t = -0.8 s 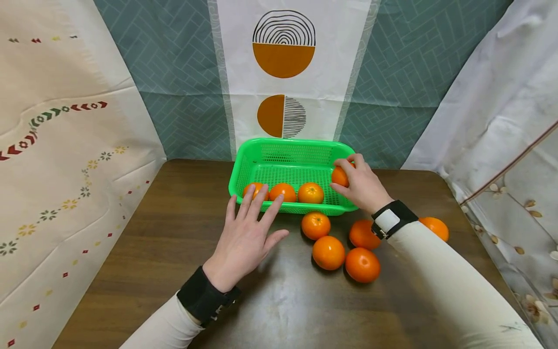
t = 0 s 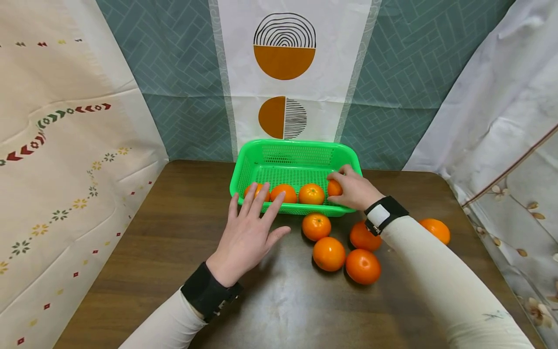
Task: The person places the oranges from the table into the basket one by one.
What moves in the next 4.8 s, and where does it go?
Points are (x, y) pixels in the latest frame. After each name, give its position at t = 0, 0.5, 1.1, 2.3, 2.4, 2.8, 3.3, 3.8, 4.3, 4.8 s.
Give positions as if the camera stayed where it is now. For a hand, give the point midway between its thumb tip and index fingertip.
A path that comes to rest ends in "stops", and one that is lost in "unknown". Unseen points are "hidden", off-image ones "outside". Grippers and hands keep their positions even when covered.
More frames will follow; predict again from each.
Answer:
right hand: (325, 190) (324, 195) (323, 199) (330, 188) (333, 187) (348, 196) (350, 218) (356, 228) (358, 229) (361, 229)

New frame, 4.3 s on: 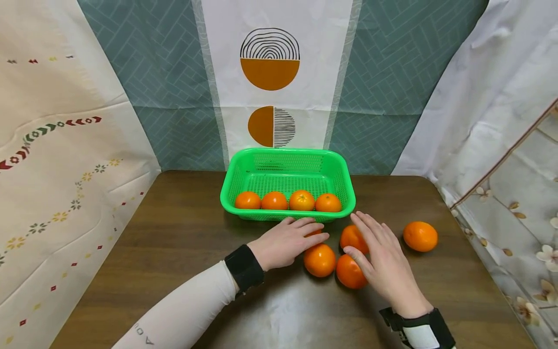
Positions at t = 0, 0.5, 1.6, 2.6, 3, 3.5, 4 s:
orange: (310, 235) (302, 237) (284, 243) (280, 214) (271, 191) (264, 180) (258, 172)
left hand: (312, 243) (306, 244) (292, 250) (288, 222) (279, 196) (272, 183) (266, 172)
right hand: (345, 232) (347, 232) (344, 233) (340, 228) (336, 223) stops

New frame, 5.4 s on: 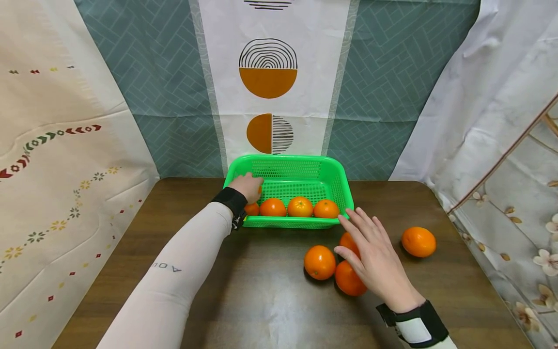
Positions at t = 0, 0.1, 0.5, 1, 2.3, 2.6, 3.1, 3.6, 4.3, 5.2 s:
left hand: (259, 187) (258, 189) (259, 187) (261, 184) (276, 190) (277, 197) (273, 208) (265, 218) (264, 224) (266, 227)

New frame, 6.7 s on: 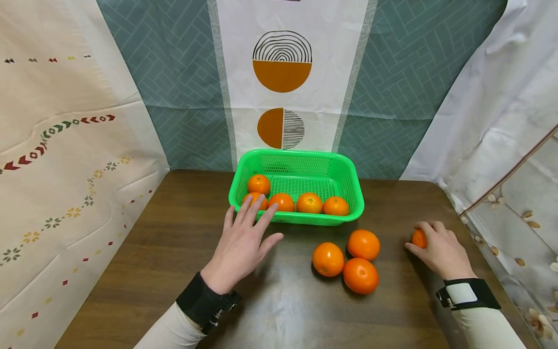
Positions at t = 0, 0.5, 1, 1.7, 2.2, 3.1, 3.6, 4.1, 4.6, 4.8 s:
orange: (427, 238) (427, 238) (425, 237) (413, 223) (390, 210) (350, 197) (340, 188) (333, 183) (325, 183) (324, 183)
right hand: (409, 237) (410, 238) (408, 236) (395, 220) (373, 208) (334, 195) (326, 187) (317, 180) (312, 182) (311, 182)

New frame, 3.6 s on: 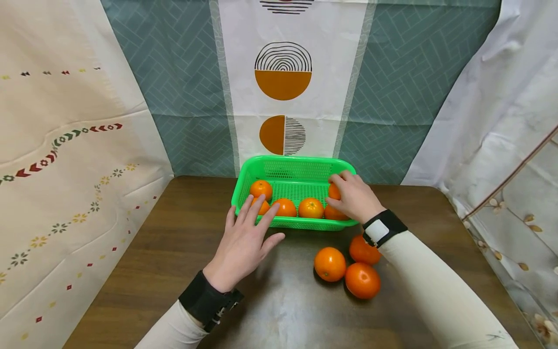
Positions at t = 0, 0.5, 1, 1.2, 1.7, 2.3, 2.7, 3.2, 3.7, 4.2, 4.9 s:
orange: (340, 192) (333, 187) (327, 187) (325, 188) (323, 192) stops
right hand: (326, 191) (319, 185) (313, 186) (312, 186) (310, 189) (309, 192) (312, 191) (312, 192) (313, 197) (320, 207) (336, 228)

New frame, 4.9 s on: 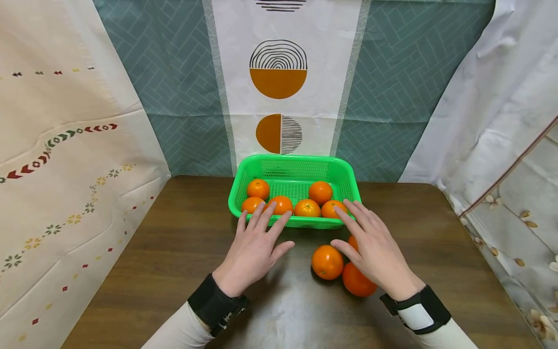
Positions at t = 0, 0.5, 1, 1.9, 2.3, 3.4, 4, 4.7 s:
orange: (327, 262) (327, 262) (327, 262) (329, 262) (330, 262) (326, 258) (313, 238) (293, 203)
left hand: (289, 230) (311, 244) (330, 260) (340, 269) (340, 269) (335, 262) (322, 242) (302, 206)
right hand: (332, 226) (341, 235) (347, 241) (349, 244) unknown

